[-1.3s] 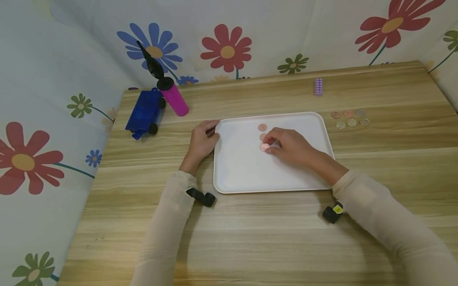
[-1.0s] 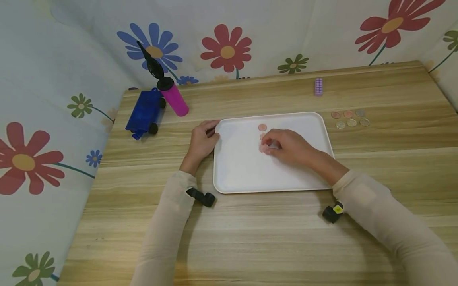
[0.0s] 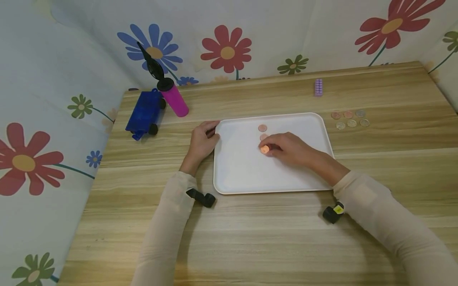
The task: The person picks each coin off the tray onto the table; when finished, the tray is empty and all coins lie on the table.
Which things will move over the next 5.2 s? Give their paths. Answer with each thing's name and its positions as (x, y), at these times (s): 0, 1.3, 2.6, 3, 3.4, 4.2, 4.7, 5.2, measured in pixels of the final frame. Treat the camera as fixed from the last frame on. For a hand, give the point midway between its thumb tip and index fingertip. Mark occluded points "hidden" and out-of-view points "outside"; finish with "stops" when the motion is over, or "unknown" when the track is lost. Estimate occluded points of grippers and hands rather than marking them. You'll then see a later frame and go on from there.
copper coin: (265, 149) (327, 136) (345, 135) stops
right hand: (259, 151) (318, 136) (336, 136) (336, 136) (335, 135) (311, 133) (266, 138) (259, 139)

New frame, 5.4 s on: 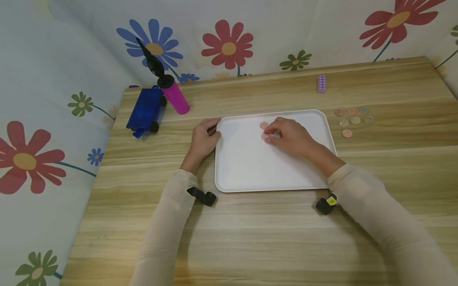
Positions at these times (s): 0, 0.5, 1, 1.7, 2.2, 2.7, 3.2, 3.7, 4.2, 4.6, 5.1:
copper coin: (266, 136) (266, 136) (267, 136) (268, 139) (268, 140) (267, 142) (269, 138) (281, 130) (302, 123) (325, 119) (351, 120)
right hand: (260, 136) (261, 137) (261, 138) (262, 139) (263, 141) (263, 141) (265, 136) (276, 128) (295, 121) (318, 118) (343, 118)

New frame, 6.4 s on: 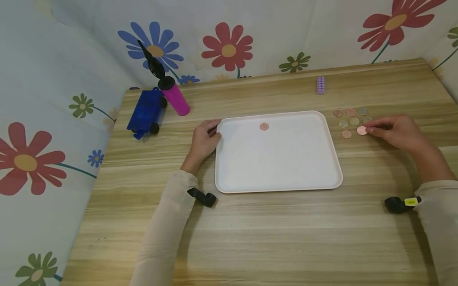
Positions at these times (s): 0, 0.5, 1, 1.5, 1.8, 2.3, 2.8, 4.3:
right hand: (355, 128) (353, 131) (356, 125) (330, 122) (312, 122) (279, 121) (261, 125) (259, 132)

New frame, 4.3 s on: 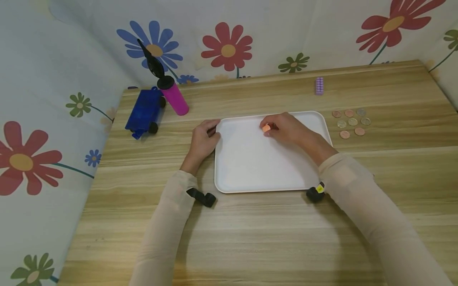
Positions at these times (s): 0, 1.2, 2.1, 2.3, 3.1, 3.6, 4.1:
copper coin: (266, 128) (279, 125) (292, 122) (296, 121) (349, 116) (374, 125) (373, 129)
right hand: (258, 132) (273, 126) (285, 123) (289, 122) (339, 118) (363, 125) (360, 129)

